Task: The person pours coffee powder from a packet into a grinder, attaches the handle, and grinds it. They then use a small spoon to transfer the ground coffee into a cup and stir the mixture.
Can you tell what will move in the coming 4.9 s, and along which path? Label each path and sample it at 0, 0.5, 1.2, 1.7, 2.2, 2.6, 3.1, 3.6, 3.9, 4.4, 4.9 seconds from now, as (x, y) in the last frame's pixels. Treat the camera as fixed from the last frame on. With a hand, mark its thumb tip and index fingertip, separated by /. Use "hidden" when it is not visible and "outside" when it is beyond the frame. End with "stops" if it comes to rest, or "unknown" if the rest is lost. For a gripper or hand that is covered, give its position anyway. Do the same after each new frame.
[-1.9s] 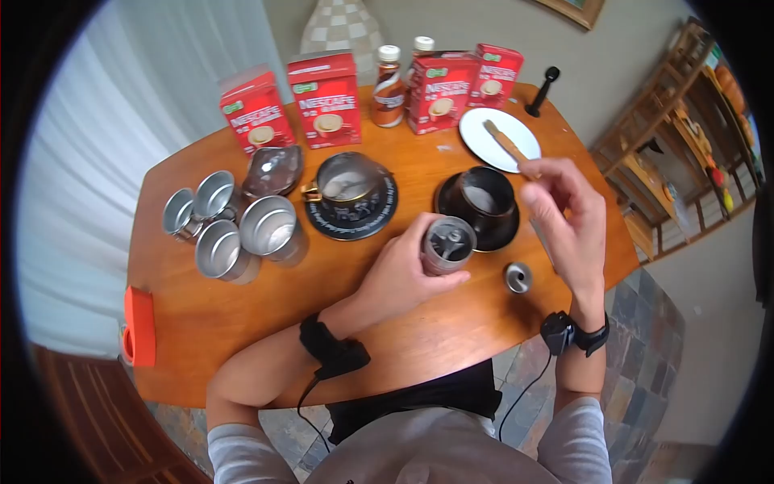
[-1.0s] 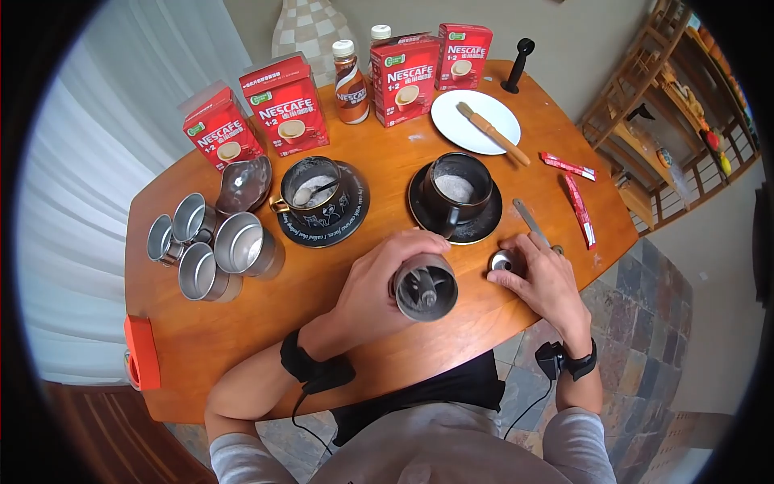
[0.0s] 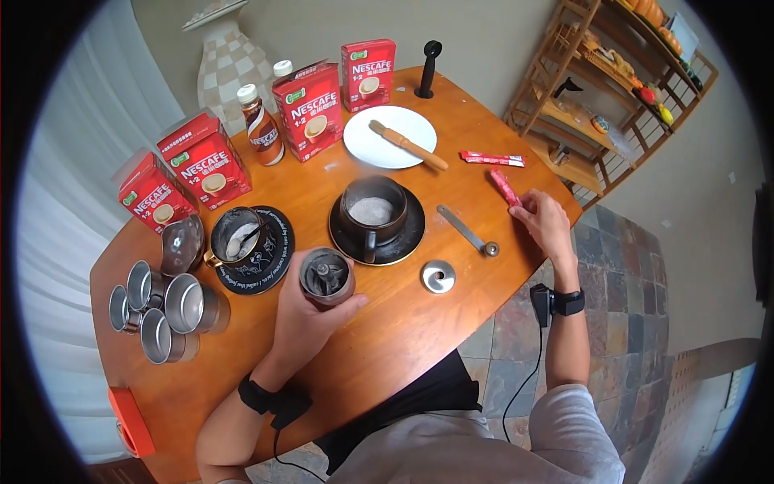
red coffee stick packet: (492, 159) (491, 155) (482, 171) (386, 250) (386, 254) (370, 248) (373, 251) (359, 244) (366, 247) (340, 249) (337, 261)
red coffee stick packet: (509, 195) (490, 205) stops
right hand: (512, 210)/(523, 206) (508, 158)/(515, 153) (511, 200)/(504, 194) (432, 265)/(425, 250) (422, 277)/(410, 257) (409, 260)/(412, 246) (429, 258)/(420, 233) (419, 246)/(398, 218) (424, 243)/(415, 222) (397, 233)/(388, 218) (401, 254)/(400, 242)

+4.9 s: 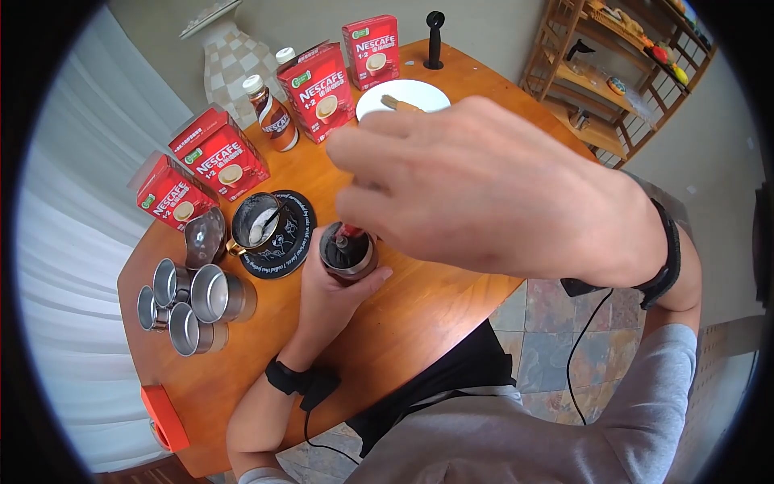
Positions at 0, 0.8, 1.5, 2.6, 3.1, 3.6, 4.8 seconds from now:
red coffee stick packet: (351, 230) (371, 202) (368, 233) (538, 146) (522, 137) stops
red coffee stick packet: (509, 169) (509, 169) (509, 169) (509, 169) (516, 167) (510, 148) (348, 234)
right hand: (416, 216)/(414, 204) (370, 222)/(365, 194) (415, 227)/(401, 208) (551, 164)/(556, 157) (528, 183)/(536, 174) (521, 172)/(528, 169) (416, 226)/(386, 198)

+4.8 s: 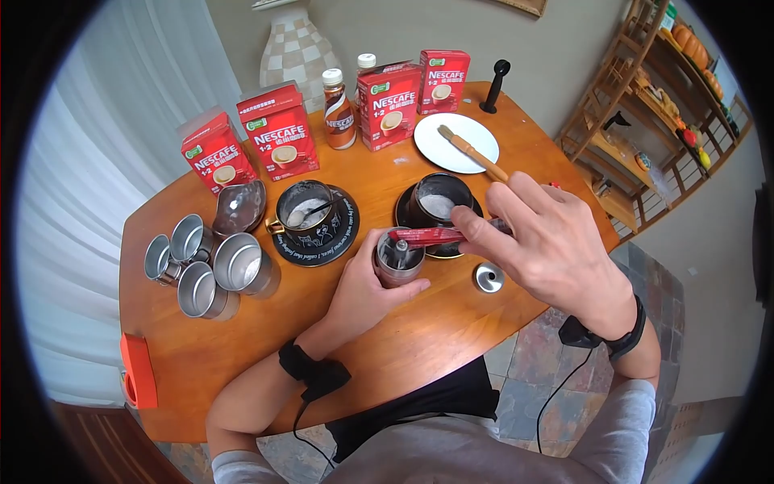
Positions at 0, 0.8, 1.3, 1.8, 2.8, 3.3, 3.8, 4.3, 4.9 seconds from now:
right hand: (477, 245)/(465, 216) (493, 245)/(491, 224) (484, 223)/(466, 205) (483, 225)/(467, 208) (483, 231)/(480, 212) (482, 234)/(489, 219) unknown

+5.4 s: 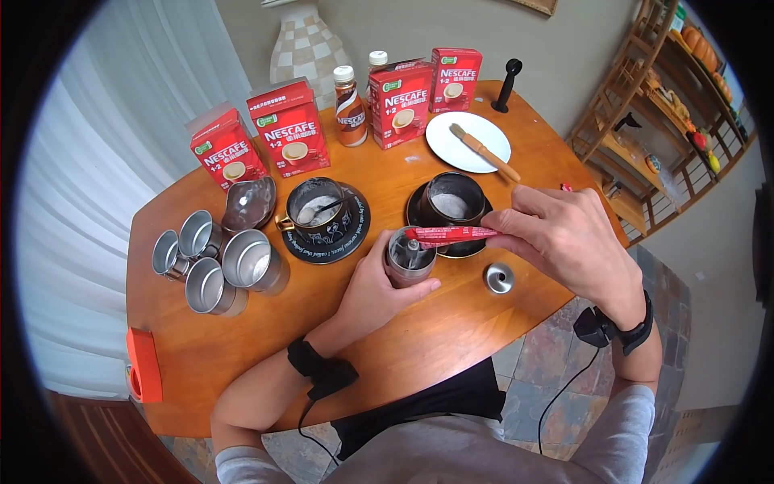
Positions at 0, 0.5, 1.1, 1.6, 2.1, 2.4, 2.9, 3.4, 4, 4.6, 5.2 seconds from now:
right hand: (499, 245)/(506, 227) (487, 247)/(505, 224) (482, 237)/(510, 223) (484, 235)/(504, 223) (489, 237)/(513, 229) (486, 237)/(513, 231) (495, 241)/(511, 228) (485, 260)/(512, 244) (471, 266)/(492, 256) (483, 252)/(510, 238) (499, 239)/(514, 224)

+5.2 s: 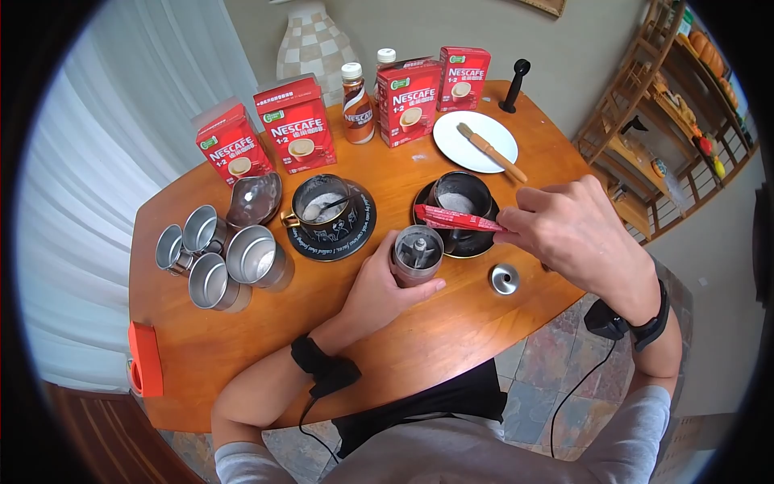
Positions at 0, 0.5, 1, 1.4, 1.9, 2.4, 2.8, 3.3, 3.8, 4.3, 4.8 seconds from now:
steel coffee grinder body: (416, 255) (416, 258) (412, 256) (400, 259) (404, 255) (408, 250) stops
red coffee stick packet: (464, 220) (458, 230) (484, 197) (432, 186) (426, 181) (419, 175) (414, 171) (451, 162) (452, 162) (465, 173) (473, 195)
left hand: (442, 284)/(423, 245) (442, 285)/(423, 243) (442, 285)/(423, 243) (434, 284)/(421, 244) (393, 282)/(389, 262) (377, 299)/(366, 276) (404, 270)/(374, 222) (413, 233)/(415, 210) (405, 229)/(409, 209) (400, 228)/(404, 210) (399, 227)/(401, 210)
right hand: (506, 240)/(522, 225) (489, 242)/(521, 225) (445, 218)/(455, 167) (401, 204)/(436, 195) (414, 234)/(428, 217) (427, 237)/(435, 219) (426, 184)/(436, 173) (432, 169)/(439, 168) (437, 150)/(435, 144) (448, 165)/(452, 161) (491, 195)/(495, 170)

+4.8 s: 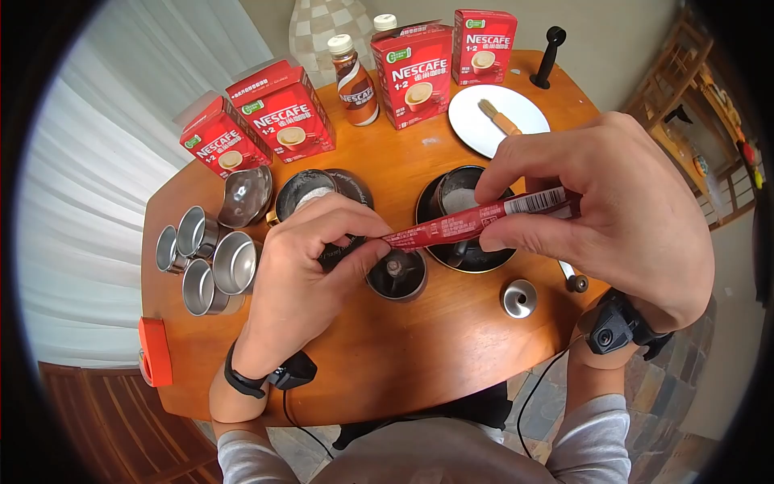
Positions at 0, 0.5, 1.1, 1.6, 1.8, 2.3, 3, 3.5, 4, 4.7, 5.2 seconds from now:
red coffee stick packet: (474, 220) (473, 225) (444, 217) (436, 219) stops
left hand: (379, 251)/(381, 231) (367, 248)/(369, 234) (353, 257)/(347, 244) (352, 261)/(345, 250) (346, 266)/(347, 252) (354, 261)/(356, 248) (358, 263)/(357, 247) (367, 259)/(354, 246) (366, 264)/(351, 251) (375, 260)/(363, 245) (378, 258)/(367, 244)
right hand: (496, 231)/(507, 191) (501, 244)/(504, 199) (480, 217)/(484, 183) (463, 225)/(459, 189) (456, 223)/(450, 188) (468, 216)/(466, 185) stops

